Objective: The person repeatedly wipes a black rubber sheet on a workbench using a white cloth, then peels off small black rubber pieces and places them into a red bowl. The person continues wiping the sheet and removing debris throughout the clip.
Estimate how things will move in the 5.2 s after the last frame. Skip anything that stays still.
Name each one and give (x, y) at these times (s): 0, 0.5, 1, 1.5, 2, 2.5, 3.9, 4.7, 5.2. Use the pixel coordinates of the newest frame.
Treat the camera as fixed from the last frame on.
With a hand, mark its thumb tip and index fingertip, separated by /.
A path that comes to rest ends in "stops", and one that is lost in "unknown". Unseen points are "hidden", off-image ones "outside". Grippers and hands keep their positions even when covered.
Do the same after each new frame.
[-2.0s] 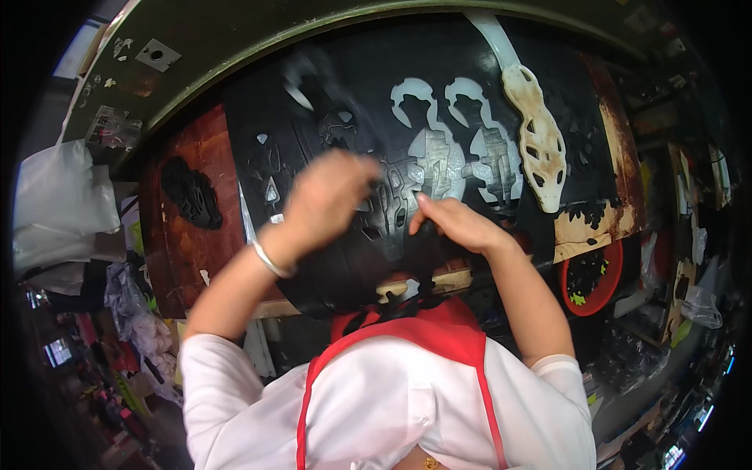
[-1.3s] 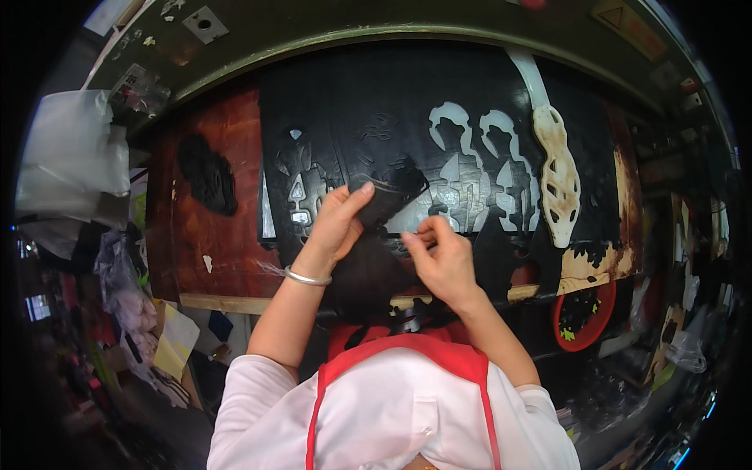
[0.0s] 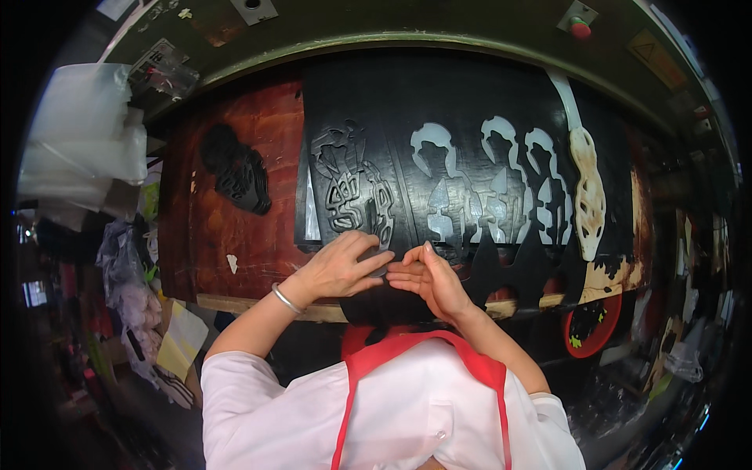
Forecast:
white sole-shaped cutting die: (589, 192) (589, 192) (589, 192) (589, 192) (589, 192) (589, 192) (589, 192) (590, 192) (577, 179)
black rubber sheet with cutouts: (441, 188) (442, 188) (441, 187) (444, 180) (444, 180) (444, 180) (444, 180) (444, 180) (455, 180)
bunch of black rubber sole cutouts: (353, 194) (305, 153) (339, 168) (358, 174) (358, 168) (304, 162) (132, 136) (234, 165) (234, 165)
left hand: (372, 277)/(394, 256) (258, 140)/(273, 134) (308, 173)/(329, 165) (350, 177)/(368, 181) (363, 208)/(366, 177) (249, 170)/(266, 159) (113, 143)/(110, 133) (377, 185)/(376, 161) (352, 137)/(341, 112)
right hand: (426, 244)/(402, 262) (399, 259)/(404, 261) (376, 233)/(385, 235) (375, 189)/(387, 204) (402, 185)/(388, 208) (400, 213)/(392, 225) (414, 227)/(418, 217) (580, 244)/(602, 233) (560, 227)/(591, 190)

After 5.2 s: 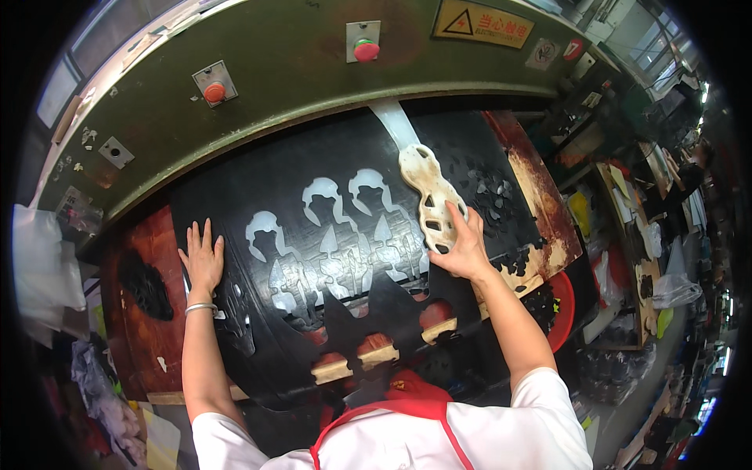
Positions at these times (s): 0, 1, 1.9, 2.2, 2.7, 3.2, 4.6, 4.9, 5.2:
white sole-shaped cutting die: (434, 197) (472, 221) (290, 161) (290, 161) (290, 161) (290, 161) (293, 173) (306, 124) (306, 124)
black rubber sheet with cutouts: (323, 247) (332, 260) (320, 253) (320, 226) (312, 211) (324, 217) (314, 248) (305, 225) (308, 215)
red-brown sliding press table: (347, 258) (347, 258) (347, 258) (324, 257) (317, 248) (310, 239) (288, 238) (292, 215) (303, 210)
left hand: (218, 240)/(206, 220) (250, 293)/(231, 271) (242, 261)/(228, 242) (199, 262)/(193, 253) (210, 240)/(210, 257) (210, 264)/(213, 279) (225, 265)/(213, 244) (209, 227)/(203, 211) (201, 244)/(197, 245)
right hand: (433, 253)/(452, 201) (484, 286)/(476, 234) (319, 272)/(317, 260) (372, 124)/(403, 99) (376, 97)/(416, 67) (448, 183)/(451, 194) (336, 218)/(346, 173) (357, 134)/(373, 120) (367, 57)/(418, 42)

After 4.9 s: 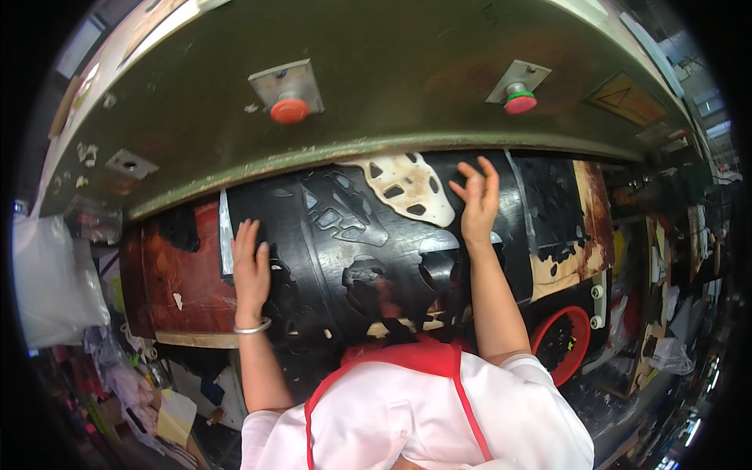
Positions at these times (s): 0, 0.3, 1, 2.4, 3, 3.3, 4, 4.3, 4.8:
white sole-shaped cutting die: (405, 186) (405, 186) (405, 186) (458, 224) (475, 176) (475, 176) (475, 176) (475, 176) (465, 243)
black rubber sheet with cutouts: (376, 253) (375, 231) (379, 228) (384, 278) (370, 240) (365, 229) (360, 235) (370, 270) (389, 305)
red-brown sliding press table: (370, 253) (375, 234) (378, 222) (383, 284) (375, 243) (369, 235) (301, 206) (317, 214) (383, 261)
left hand: (263, 246)/(255, 224) (250, 257)/(242, 253) (246, 251)/(248, 264) (288, 297)/(276, 272) (251, 272)/(249, 278) (238, 233)/(235, 240) (268, 252)/(266, 257) (276, 306)/(275, 306) (322, 306)/(304, 285)
right hand: (464, 177)/(481, 158) (511, 97)/(565, 94) (510, 217)/(511, 221) (474, 276)/(507, 253) (507, 107)/(566, 99) (486, 102)/(556, 95) (541, 224)/(541, 230) (521, 244)/(543, 234) (485, 300)/(502, 252)

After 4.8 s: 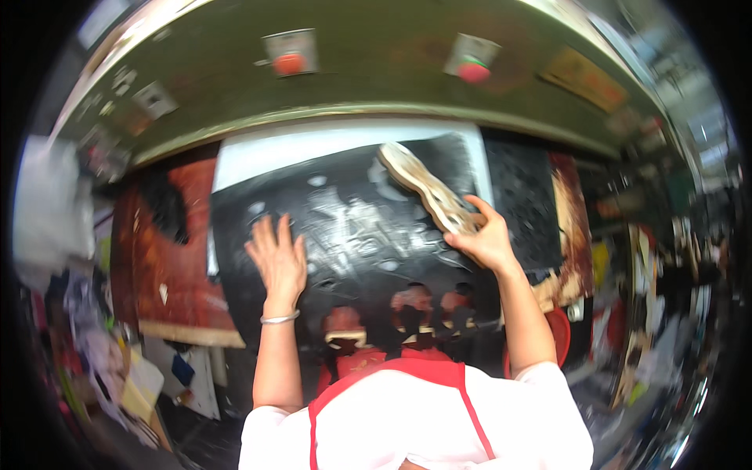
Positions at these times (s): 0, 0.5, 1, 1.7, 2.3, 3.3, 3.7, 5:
white sole-shaped cutting die: (430, 190) (550, 242) (549, 257) stops
black rubber sheet with cutouts: (358, 247) (399, 237) (387, 255) (361, 273) (362, 278) (362, 279) (361, 278) (354, 269)
bunch of black rubber sole cutouts: hidden hidden (440, 252) (261, 102) (365, 265) (175, 191) (306, 291) (156, 246)
left hand: (296, 240)/(283, 217) (408, 266)/(412, 237) (430, 236)/(439, 246) (240, 68)/(258, 71) (371, 268)/(377, 259) (128, 163)/(155, 139) (356, 346)/(361, 327) (89, 237)/(105, 221)
right hand: (449, 240)/(465, 202) (533, 273)/(561, 262) (461, 276)/(464, 283) (425, 303)/(431, 273) (423, 299)/(421, 272) (380, 317)/(375, 291) (368, 325)/(358, 280) (361, 289)/(362, 299)

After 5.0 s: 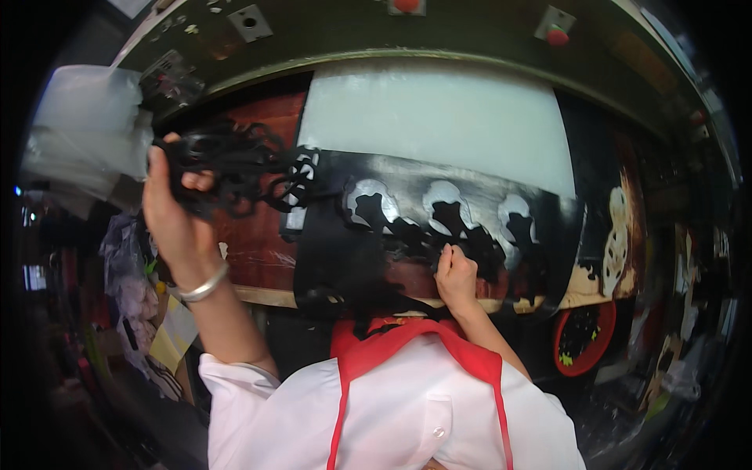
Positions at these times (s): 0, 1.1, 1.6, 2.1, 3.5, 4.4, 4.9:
black rubber sheet with cutouts: (435, 229) (453, 243) (422, 243) (466, 279) (256, 424) stops
uncut black rubber sheet: hidden hidden hidden (521, 407) (521, 407) (498, 403) (491, 401)
left hand: (149, 149)/(174, 133) (254, 182)/(255, 163) (290, 262)/(282, 250) (444, 231)/(437, 214) (350, 468)/(354, 466) (459, 378)/(456, 375) (475, 376)/(464, 361)
right hand: (446, 247)/(444, 258) (541, 256)/(540, 265) (556, 270)/(547, 277) (513, 416)/(501, 413) (277, 407)/(268, 399) (351, 450)/(352, 447) (374, 467)/(372, 465)

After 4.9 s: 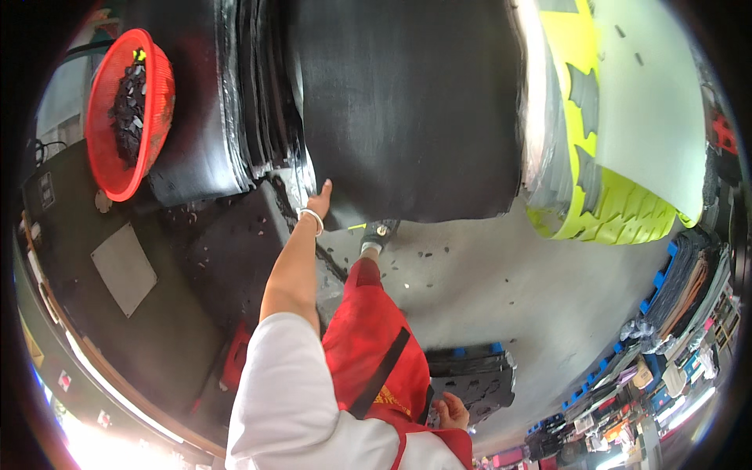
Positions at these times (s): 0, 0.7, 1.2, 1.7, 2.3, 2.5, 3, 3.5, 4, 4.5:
white sole-shaped cutting die: (47, 303) (47, 303) (47, 303) (47, 303) (47, 303) (47, 303) (49, 281) (45, 325) (53, 306) (102, 390)
uncut black rubber sheet: (411, 112) (468, 442) (409, 387) (116, 333) (136, 368) (136, 380) (123, 374) (119, 362) (119, 372) (126, 380)
left hand: (330, 182)/(317, 199) outside outside outside (195, 431)/(199, 428) (169, 429)/(171, 425) (145, 391)/(138, 391) (138, 383)/(133, 383) (136, 398)/(133, 398) (168, 409)/(166, 415)
right hand: (438, 402)/(442, 395) (450, 379)/(453, 369) (450, 376)/(451, 357) (109, 358)/(122, 329) (66, 351)/(73, 350) (59, 341)/(64, 336) (72, 280)/(51, 272) (43, 334)/(44, 302) (44, 310)/(55, 296) (113, 410)/(102, 391)

